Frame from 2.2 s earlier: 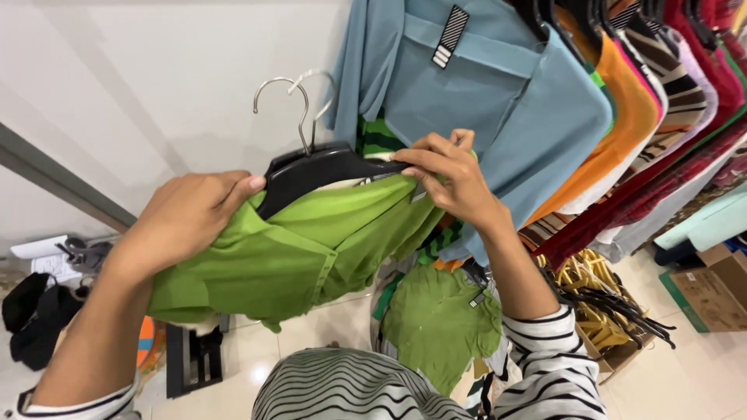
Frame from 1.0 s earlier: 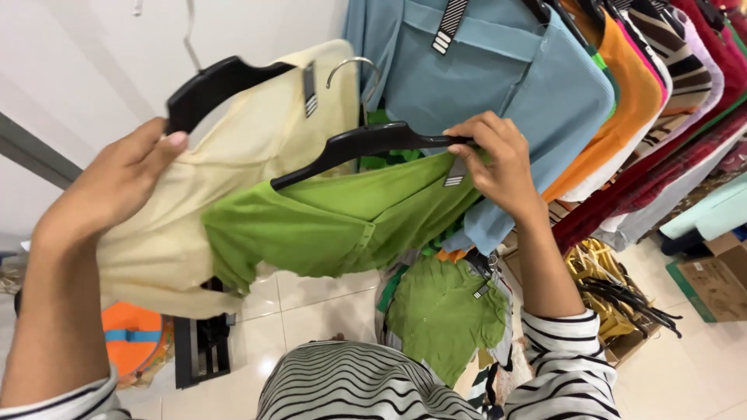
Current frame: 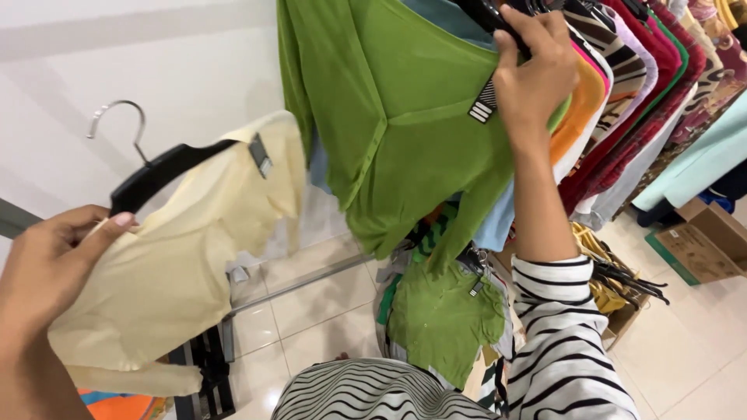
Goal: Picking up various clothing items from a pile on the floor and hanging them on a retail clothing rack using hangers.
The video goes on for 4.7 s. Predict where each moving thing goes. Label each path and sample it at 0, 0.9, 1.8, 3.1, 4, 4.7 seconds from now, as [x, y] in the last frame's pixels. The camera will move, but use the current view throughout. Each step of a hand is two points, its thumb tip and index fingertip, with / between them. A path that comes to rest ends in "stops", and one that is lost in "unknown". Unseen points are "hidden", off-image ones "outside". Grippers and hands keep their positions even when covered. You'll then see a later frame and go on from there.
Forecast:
green V-neck cardigan on hanger: [403, 128] [382, 75] stops
cream top on hanger: [175, 257] [280, 234] [338, 200] [379, 118] [385, 118] [385, 118]
left hand: [128, 214]/[124, 246] [216, 193]/[201, 227] [261, 131]/[261, 116] [273, 127]/[286, 123] [307, 161]/[319, 154] [366, 191]/[377, 187]
right hand: [502, 29]/[509, 9] [398, 135]/[388, 103] [417, 138]/[419, 126] [441, 52]/[451, 61] [444, 181]/[457, 178] [451, 255]/[452, 249]

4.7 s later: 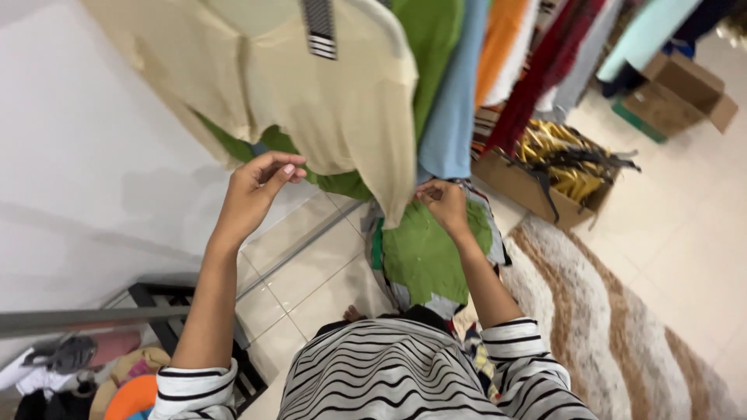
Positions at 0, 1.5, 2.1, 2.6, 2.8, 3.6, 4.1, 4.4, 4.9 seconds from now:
green buttoned cardigan on hanger: [430, 254] [430, 254] [430, 254] [438, 243] [441, 248] [494, 245] [586, 185] [615, 184] [637, 232]
grey ruffled cardigan on hanger: [432, 303] [432, 303] [432, 303] [446, 303] [447, 302] [457, 271] [516, 165] [542, 143] [567, 162]
left hand: [292, 167]/[304, 158] [459, 202]/[463, 199] [430, 197]/[429, 194] [431, 199]/[429, 196] [432, 200]/[429, 197] [483, 209]/[479, 201] [597, 164]/[569, 142] [605, 164]/[593, 130] [594, 179]/[567, 152]
right hand: [417, 195]/[417, 189] [515, 231]/[512, 227] [470, 209]/[475, 192] [470, 201]/[466, 198] [475, 206]/[474, 201] [557, 236]/[565, 229] [674, 193]/[684, 182] [720, 183]/[733, 170] outside

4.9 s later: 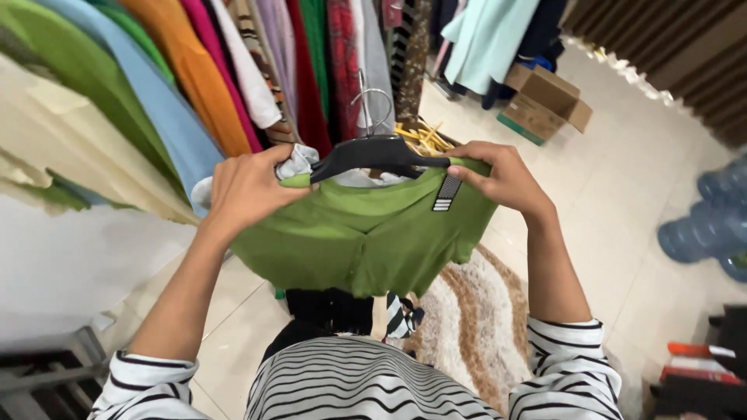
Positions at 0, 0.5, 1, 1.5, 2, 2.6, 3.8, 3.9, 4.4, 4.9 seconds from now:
green buttoned cardigan on hanger: [364, 237] [275, 261] [121, 299] [21, 285] outside outside outside stops
grey ruffled cardigan on hanger: [344, 177] [255, 211] outside outside outside outside outside outside outside outside
left hand: [313, 193]/[291, 171] [206, 250]/[168, 232] outside outside outside outside outside outside outside outside
right hand: [449, 170]/[443, 156] [352, 177]/[344, 169] [198, 191]/[196, 182] [116, 138]/[130, 136] outside outside outside outside outside outside

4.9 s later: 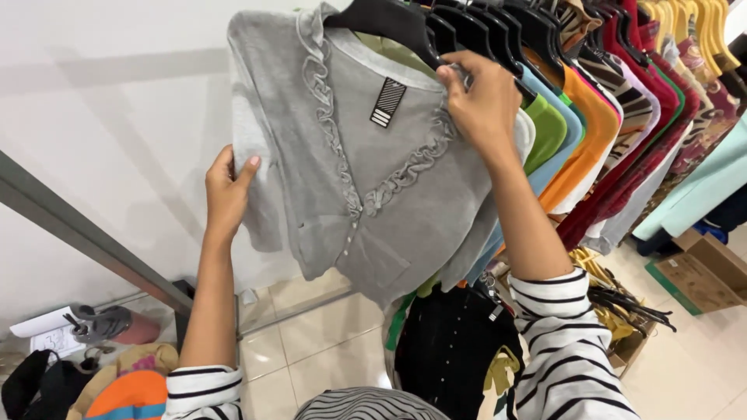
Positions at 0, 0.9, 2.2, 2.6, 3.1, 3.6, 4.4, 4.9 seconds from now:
grey ruffled cardigan on hanger: [362, 169] [369, 159] [435, 168] stops
left hand: [255, 157]/[254, 161] [276, 71]/[264, 45] [276, 48]/[283, 50] [378, 157]/[386, 152] [448, 265]/[453, 261] [481, 322]/[467, 315] [504, 332]/[506, 327] [503, 314]/[506, 313]
right hand: [442, 69]/[443, 59] [454, 84]/[436, 61] [540, 150]/[562, 135] [512, 203]/[525, 197] [485, 283]/[491, 281] [480, 337]/[481, 334] [571, 370]/[569, 368] [565, 353]/[561, 358]

